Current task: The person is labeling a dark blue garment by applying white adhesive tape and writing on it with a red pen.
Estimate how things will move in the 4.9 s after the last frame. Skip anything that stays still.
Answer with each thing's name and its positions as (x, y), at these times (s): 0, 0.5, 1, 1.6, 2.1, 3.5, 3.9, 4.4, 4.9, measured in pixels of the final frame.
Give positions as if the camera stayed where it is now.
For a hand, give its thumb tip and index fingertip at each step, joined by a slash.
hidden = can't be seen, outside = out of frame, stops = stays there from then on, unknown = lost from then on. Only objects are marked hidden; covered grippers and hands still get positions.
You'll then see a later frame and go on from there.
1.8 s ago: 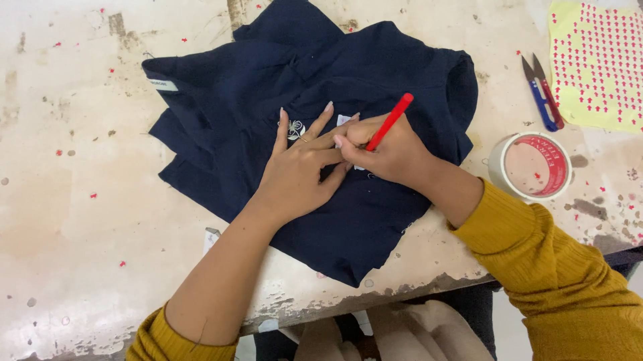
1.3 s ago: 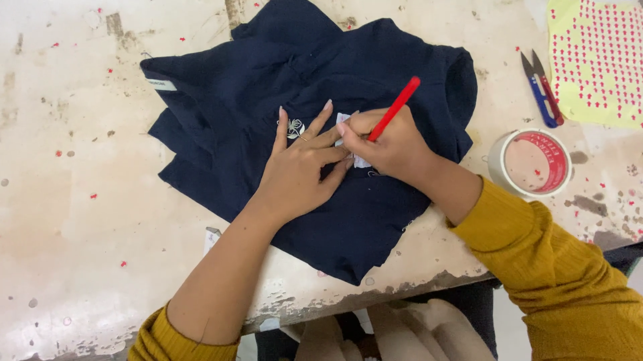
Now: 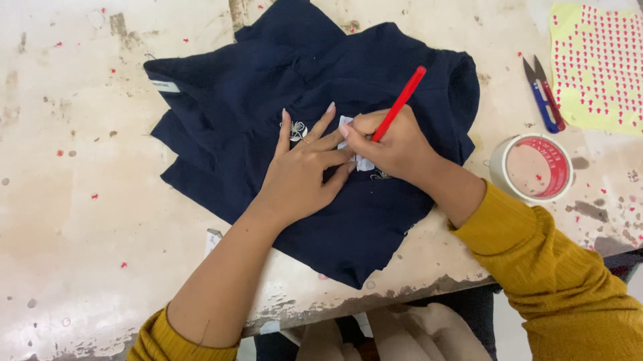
red pen: (396, 108) (397, 93) (389, 105) (390, 102) (389, 102) (387, 125) (390, 123) (397, 120) (391, 120)
left hand: (350, 167)/(359, 156) (353, 166)/(364, 145) (352, 167)/(361, 143) (351, 165)/(359, 131) (352, 165)/(355, 118) (357, 169)/(364, 141) stops
right hand: (342, 127)/(369, 150) (345, 110)/(373, 137) (343, 116)/(371, 141) (345, 112)/(373, 138) (342, 105)/(368, 135) (341, 139)/(374, 160) (338, 138)/(373, 159) (341, 132)/(377, 153) (341, 128)/(374, 152)

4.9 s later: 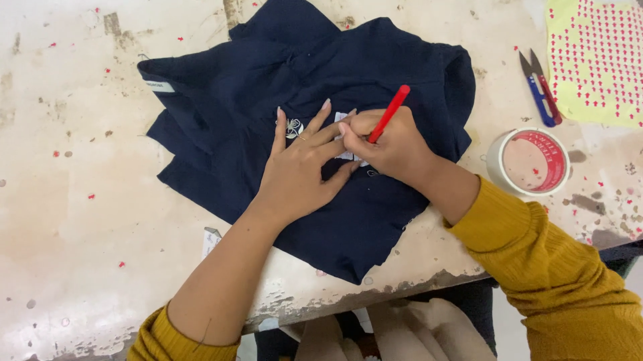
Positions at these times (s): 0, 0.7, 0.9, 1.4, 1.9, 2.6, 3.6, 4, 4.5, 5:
red pen: (387, 117) (397, 115) (402, 99) (407, 94) (392, 102) (391, 101) (389, 102) (412, 87) (397, 105) (394, 109)
right hand: (337, 126)/(370, 149) (341, 130)/(377, 151) (346, 115)/(381, 139) (349, 111)/(379, 136) (341, 115)/(373, 141) (345, 109)/(374, 135) (346, 103)/(373, 132) (352, 103)/(379, 133) (346, 123)/(381, 145) (345, 119)/(378, 143)

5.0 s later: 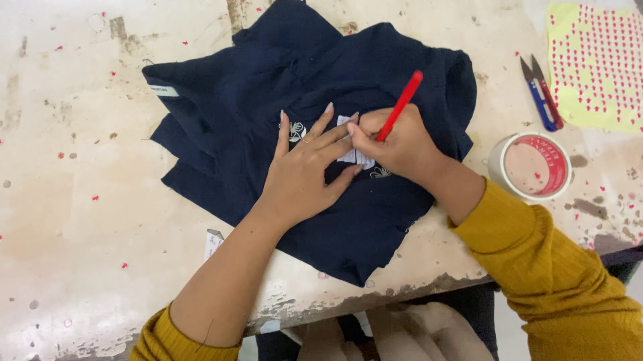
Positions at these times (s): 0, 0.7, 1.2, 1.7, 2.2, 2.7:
red pen: (396, 110) (401, 105) (401, 101) (400, 103) (629, 37) (576, 89)
left hand: (358, 168)/(363, 136) (359, 169)/(363, 137) (359, 168)/(364, 136) (358, 168)/(365, 135) (351, 148)/(360, 110) (359, 161)/(358, 114)
right hand: (347, 120)/(380, 144) (351, 116)/(381, 142) (350, 112)/(383, 138) (351, 109)/(376, 136) outside/(596, 19) (575, 68)/(598, 84)

